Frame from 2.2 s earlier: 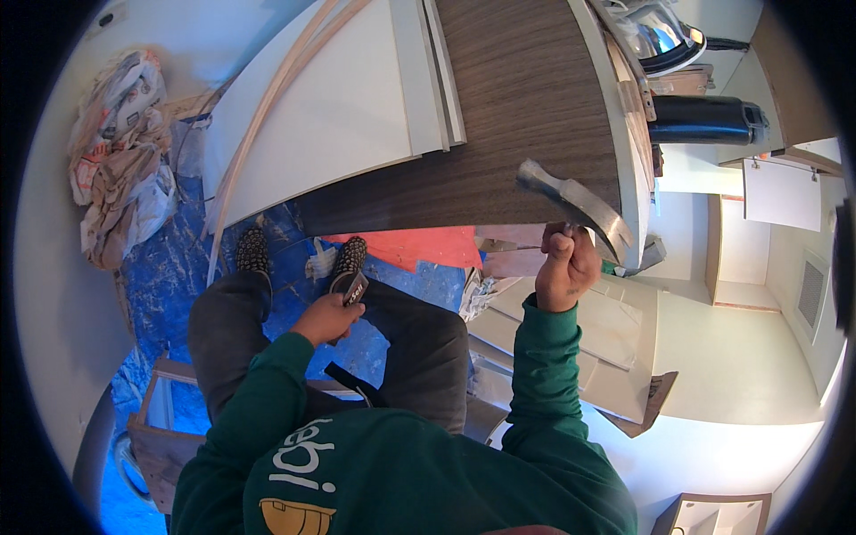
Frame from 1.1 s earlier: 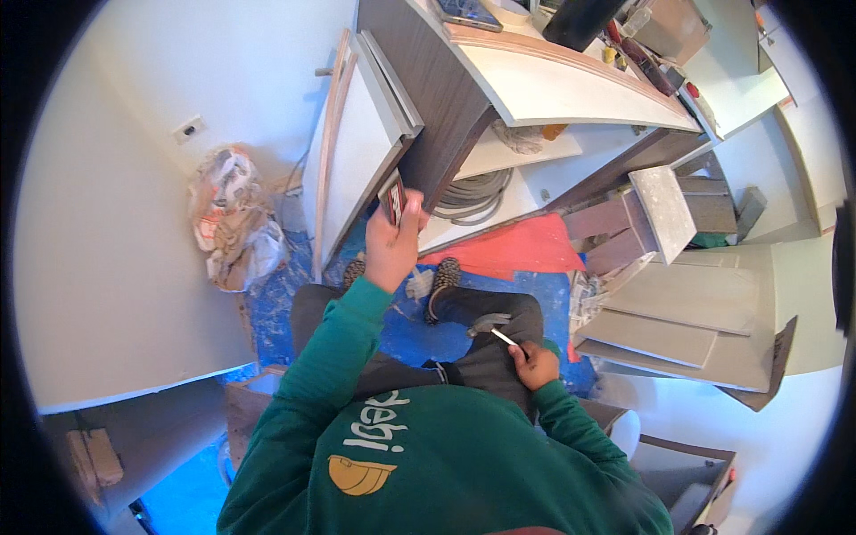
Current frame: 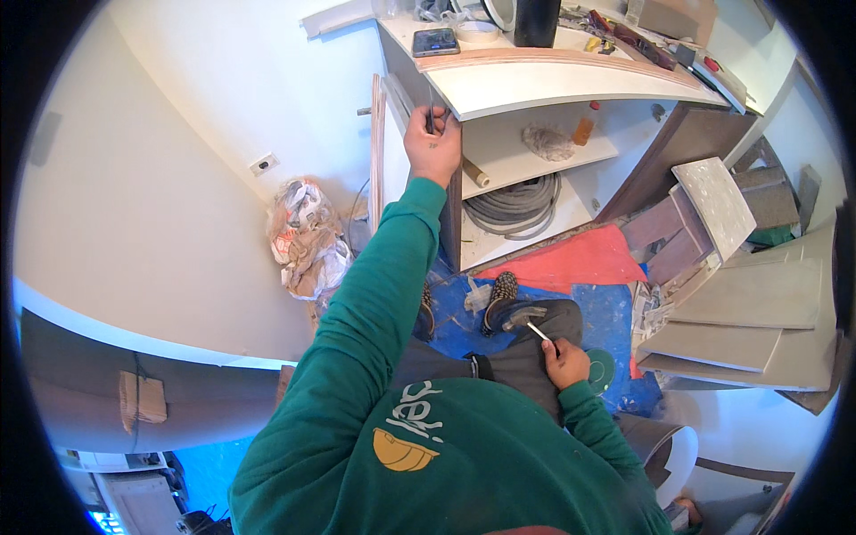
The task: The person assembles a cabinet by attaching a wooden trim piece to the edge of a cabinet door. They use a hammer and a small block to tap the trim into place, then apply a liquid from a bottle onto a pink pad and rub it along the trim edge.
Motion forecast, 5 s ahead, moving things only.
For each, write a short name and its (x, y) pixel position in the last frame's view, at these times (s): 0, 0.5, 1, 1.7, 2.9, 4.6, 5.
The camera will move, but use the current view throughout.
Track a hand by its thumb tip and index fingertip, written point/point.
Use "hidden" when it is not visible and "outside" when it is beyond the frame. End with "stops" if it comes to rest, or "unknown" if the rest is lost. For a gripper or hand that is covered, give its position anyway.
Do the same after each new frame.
claw hammer with green grip: (540, 333) (538, 333) (542, 337) (542, 334) (548, 322) (529, 228) (528, 222)
flat metal plane blade: (431, 116) (423, 113) (429, 115) (400, 222) (395, 269) (394, 285) (394, 278)
left hand: (456, 116)/(442, 116) (459, 119)/(437, 121) (467, 120)/(437, 119) (423, 219)/(417, 218) (393, 261)/(413, 265) (403, 283)/(412, 291) (400, 275)/(411, 282)
right hand: (546, 343)/(557, 354) (544, 342)/(555, 352) (546, 344)/(557, 355) (545, 341)/(557, 351) (550, 335)/(554, 346) (525, 243)/(525, 245) (522, 231)/(520, 231)

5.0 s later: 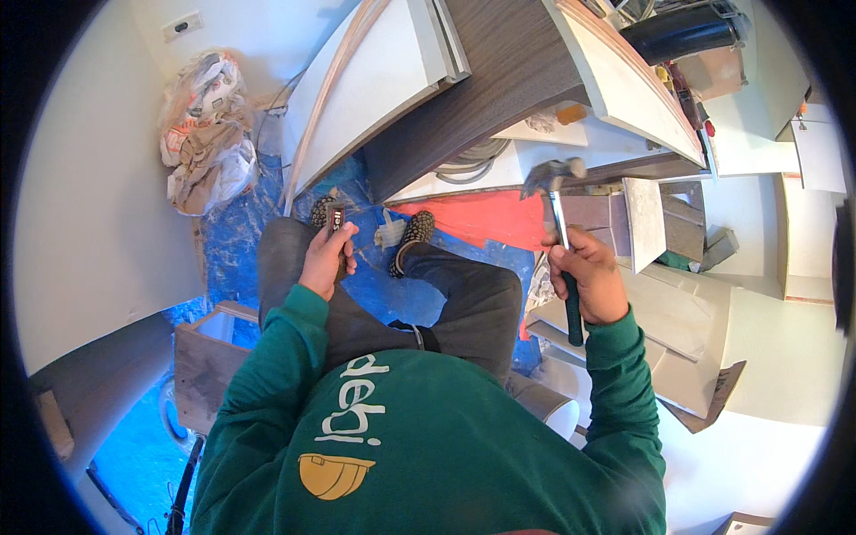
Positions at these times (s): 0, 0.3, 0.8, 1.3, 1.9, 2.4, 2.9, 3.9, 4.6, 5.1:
claw hammer with green grip: (563, 237) (563, 209) (567, 181) (572, 179) (572, 179) (570, 183) (698, 154) (625, 83) (625, 75) (625, 72)
flat metal plane blade: (336, 223) (335, 223) (336, 225) (341, 225) (403, 211) (461, 184) (388, 222) (383, 229) (452, 165) (500, 132)
left hand: (348, 224)/(355, 230) (347, 224)/(355, 231) (349, 225)/(357, 232) (350, 225)/(360, 234) (397, 215)/(410, 208) (460, 193)/(461, 175) (391, 218)/(386, 228) (394, 222)/(379, 236) (471, 192)/(447, 137) (513, 155)/(500, 100)
right hand: (556, 245)/(546, 239) (563, 208)/(542, 206) (569, 181)/(547, 186) (575, 178)/(553, 183) (573, 177)/(573, 141) (569, 186)/(567, 156) (698, 172)/(695, 164) (628, 96)/(624, 80) (642, 61)/(638, 42) (641, 57)/(631, 38)

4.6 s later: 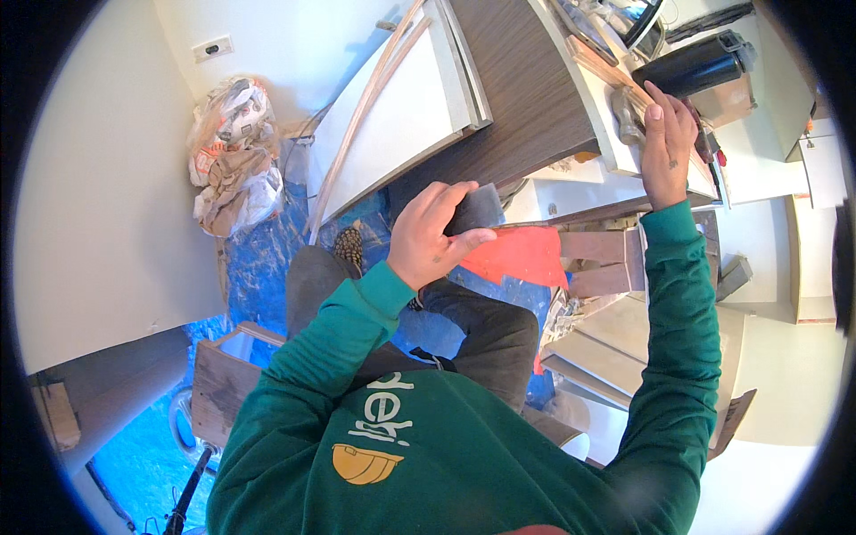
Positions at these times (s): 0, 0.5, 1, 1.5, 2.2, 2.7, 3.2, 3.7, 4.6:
flat metal plane blade: (475, 211) (520, 181) (530, 165) (529, 165) (521, 157) (526, 152) (534, 143) (524, 160) (523, 152)
left hand: (491, 237)/(471, 185) (531, 203)/(520, 150) (540, 192)/(537, 136) (540, 189)/(536, 133) (532, 177)/(524, 124) (537, 176)/(531, 121) (549, 164)/(536, 110) (540, 176)/(525, 126) (543, 170)/(523, 122)
right hand: (652, 107)/(649, 86) (651, 104)/(643, 82) (653, 104)/(641, 85) (647, 102)/(636, 86) (644, 107)/(633, 95) stops

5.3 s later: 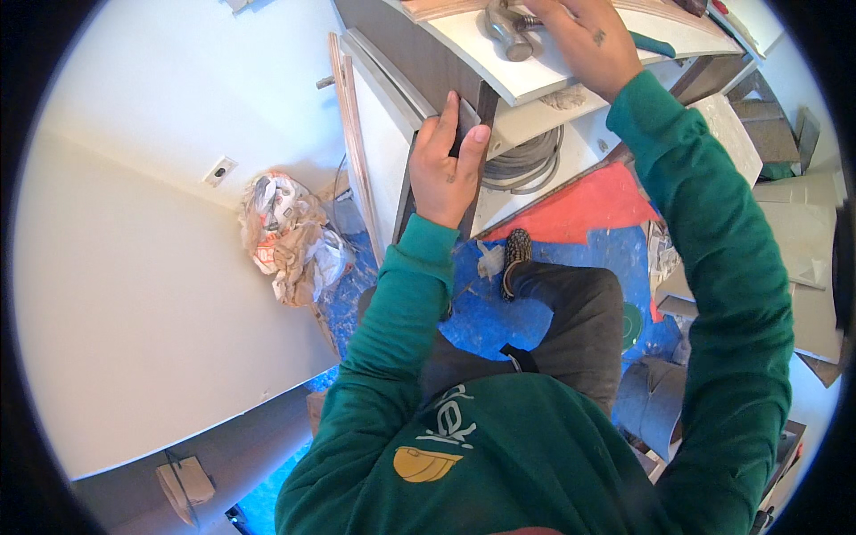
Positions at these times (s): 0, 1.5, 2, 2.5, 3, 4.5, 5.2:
claw hammer with green grip: (546, 23) (571, 28) stops
left hand: (486, 127)/(451, 98) (483, 146)/(449, 110) (483, 144)/(453, 109) (482, 142)/(454, 110) (480, 139)/(455, 108) (491, 139)/(448, 101) (490, 137)/(449, 91)
right hand: outside (496, 97)/(468, 113) (496, 97)/(468, 115) stops

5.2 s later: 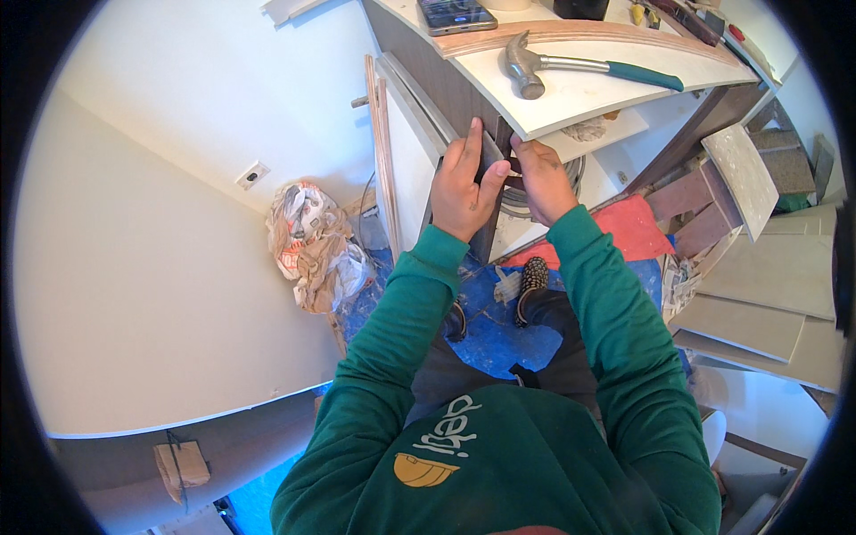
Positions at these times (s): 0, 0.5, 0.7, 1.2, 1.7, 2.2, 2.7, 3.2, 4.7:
right hand: (518, 129)/(495, 148) (515, 131)/(492, 148) (512, 136)/(495, 148) (514, 134)/(499, 150) (514, 133)/(493, 146) (514, 131)/(491, 147) (515, 130)/(490, 146) (514, 133)/(490, 147) (525, 124)/(515, 136)

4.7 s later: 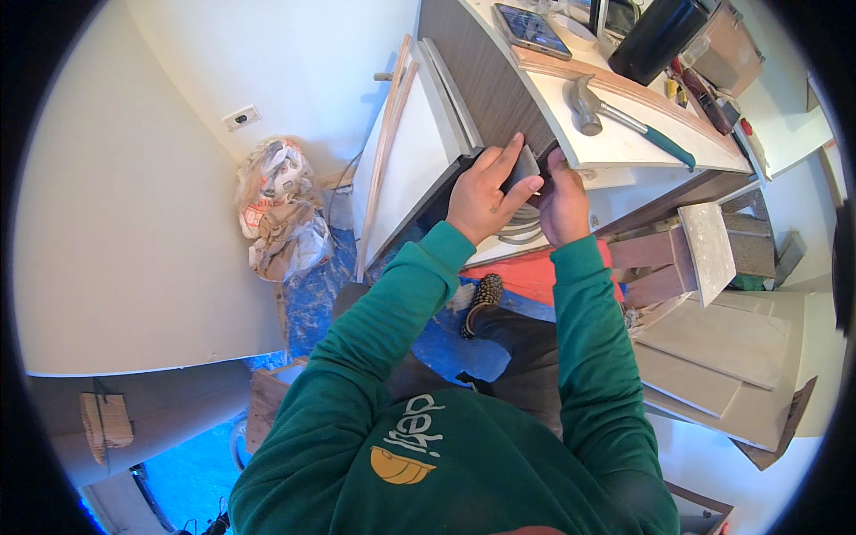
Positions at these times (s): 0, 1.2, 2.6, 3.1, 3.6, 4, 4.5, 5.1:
flat metal plane blade: (522, 169) (531, 168) (452, 277) (503, 328) (501, 346) stops
left hand: (541, 184)/(518, 137) (545, 177)/(523, 138) (472, 277)/(464, 262) (510, 343)/(495, 310) (510, 167)/(483, 149) (529, 142)/(490, 116) (510, 119)/(496, 120) (522, 140)/(503, 134)
right hand: (553, 151)/(537, 158) (554, 159)/(534, 163) (519, 280)/(502, 289) (495, 344)/(485, 338) (508, 340)/(499, 342) stops

